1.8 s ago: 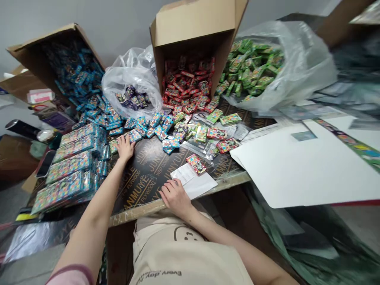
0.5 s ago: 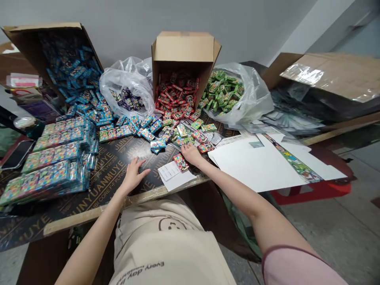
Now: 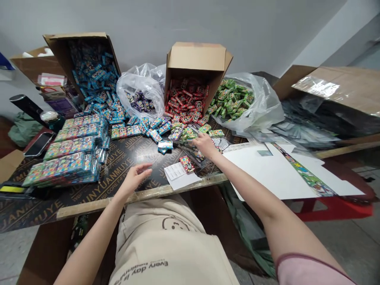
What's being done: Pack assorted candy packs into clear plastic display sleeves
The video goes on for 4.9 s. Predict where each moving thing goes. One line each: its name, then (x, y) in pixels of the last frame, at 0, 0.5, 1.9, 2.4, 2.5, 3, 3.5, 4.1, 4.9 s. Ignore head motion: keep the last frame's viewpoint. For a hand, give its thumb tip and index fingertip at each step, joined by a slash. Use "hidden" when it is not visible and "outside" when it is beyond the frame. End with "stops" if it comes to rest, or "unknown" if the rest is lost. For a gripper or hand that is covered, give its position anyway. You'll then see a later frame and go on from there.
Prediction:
clear display sleeve with printed card: (194, 150) (142, 200) (143, 181) (142, 169) (145, 173) (139, 186) (143, 190) (142, 195) (145, 193)
right hand: (195, 142)/(194, 144) (177, 176)/(168, 175) (145, 176)/(143, 169) (147, 182)/(147, 176) unknown

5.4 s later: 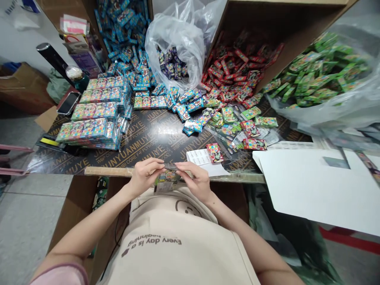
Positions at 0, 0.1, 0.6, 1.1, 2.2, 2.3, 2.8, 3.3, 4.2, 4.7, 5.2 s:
clear display sleeve with printed card: (168, 179) (165, 180) (159, 172) (144, 148) (148, 153) (149, 152) (152, 149) (151, 153) (150, 155) (148, 153) (146, 154)
blue candy pack: (193, 126) (193, 126) (193, 126) (182, 130) (178, 149) (180, 148) (181, 152) (177, 155) hidden hidden hidden
purple candy pack: (205, 117) (205, 117) (205, 117) (205, 117) (205, 117) (205, 117) (205, 117) (205, 117) (205, 118) (201, 118) (174, 151)
left hand: (165, 169)/(165, 170) (164, 169)/(162, 171) (142, 157)/(140, 155) (142, 149)/(136, 142) (160, 164)/(166, 139) (162, 163)/(166, 137) (166, 163)/(171, 136) (166, 163)/(172, 139) (168, 162)/(171, 142) (175, 151)/(174, 143) (171, 150)/(172, 149)
right hand: (178, 172)/(175, 171) (173, 171)/(171, 167) (196, 152)/(193, 133) (182, 139)/(183, 123) (180, 160)/(177, 143) (182, 158)/(180, 141) (185, 162)/(178, 146) (182, 164)/(175, 148) (207, 123)/(206, 107) (199, 126)/(203, 114) (183, 153)/(173, 142)

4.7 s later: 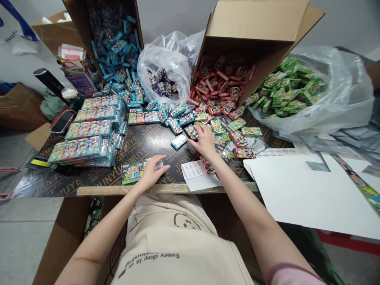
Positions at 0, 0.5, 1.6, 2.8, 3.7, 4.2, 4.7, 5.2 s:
clear display sleeve with printed card: (142, 170) (140, 172) (136, 173) (149, 167) (147, 171) (142, 172) (147, 168) (153, 166)
purple candy pack: (192, 132) (167, 166) (159, 173) hidden hidden hidden hidden hidden
red candy pack: (238, 139) (238, 139) (238, 139) (238, 139) (192, 151) (172, 168) (175, 161) (173, 163)
left hand: (169, 165)/(168, 158) (164, 165)/(166, 164) (164, 172)/(172, 167) (159, 175)/(154, 149) (172, 176)/(170, 157) (172, 167)/(173, 171) (158, 178)/(155, 152) (162, 174)/(153, 146)
right hand: (190, 139)/(193, 128) (176, 168)/(166, 157) (162, 186)/(160, 156) (177, 166)/(176, 147) (199, 155)/(198, 149) (173, 178)/(170, 155) (173, 172)/(174, 152) (171, 172)/(168, 153)

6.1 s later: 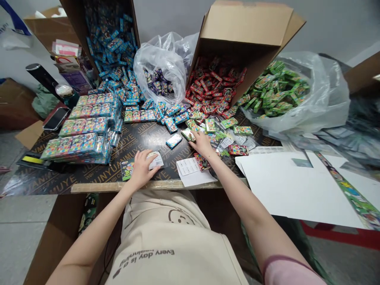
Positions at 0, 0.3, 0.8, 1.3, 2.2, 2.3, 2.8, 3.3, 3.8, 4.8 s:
clear display sleeve with printed card: (142, 165) (141, 166) (138, 169) (144, 166) (162, 157) (160, 157) (161, 160) (162, 163) (161, 163) (165, 165)
green candy pack: (189, 135) (167, 152) (163, 164) (170, 156) hidden hidden hidden hidden hidden hidden
left hand: (158, 166)/(158, 157) (167, 168)/(162, 152) (154, 159)/(159, 160) (146, 175)/(145, 150) (154, 148)/(156, 142) (145, 143)/(156, 142) (154, 144)/(154, 140) (161, 146)/(154, 145) (164, 149)/(160, 147) (161, 152)/(170, 152)
right hand: (190, 141)/(190, 132) (173, 150)/(173, 153) (165, 174)/(161, 152) (170, 164)/(169, 145) (172, 135)/(169, 136) (166, 136)/(168, 134) (176, 137)/(176, 130) (176, 146)/(171, 144) (169, 148)/(169, 145) (179, 166)/(178, 163)

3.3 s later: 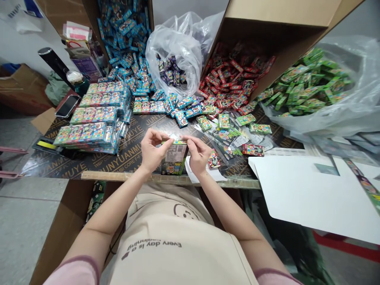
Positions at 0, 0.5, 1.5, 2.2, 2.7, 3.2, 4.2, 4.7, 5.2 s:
left hand: (173, 139)/(165, 138) (177, 144)/(172, 141) (173, 146)/(182, 147) (173, 147)/(182, 146) (174, 148)/(182, 147) (173, 148)/(182, 147) (174, 149)/(182, 147) (173, 150)/(181, 147) (172, 151)/(170, 154)
right hand: (190, 141)/(184, 139) (182, 142)/(181, 139) (187, 161)/(187, 158) (187, 158)/(187, 161) (187, 158)/(185, 162) (187, 159)/(186, 162) (186, 159)/(186, 160) (188, 157)/(185, 159) (183, 148)/(189, 147)

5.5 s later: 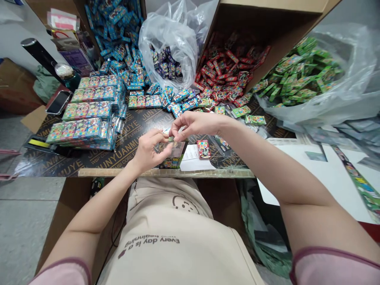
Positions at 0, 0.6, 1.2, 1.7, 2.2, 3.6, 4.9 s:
clear display sleeve with printed card: (173, 152) (161, 145) (151, 154) (152, 157) (154, 149) (154, 151) (155, 152)
red candy pack: (204, 149) (204, 149) (205, 149) (206, 150) hidden (195, 153) (195, 153)
left hand: (171, 144)/(168, 146) (152, 137)/(154, 131) (182, 155)/(184, 151) (175, 154)/(174, 143) (162, 143)/(161, 136) (153, 140)/(151, 131) (156, 138)/(153, 139)
right hand: (174, 144)/(180, 141) (186, 127)/(190, 121) (195, 145)/(193, 147) (202, 138)/(205, 140) (191, 133)/(194, 127) (171, 125)/(179, 128) (159, 123)/(165, 121)

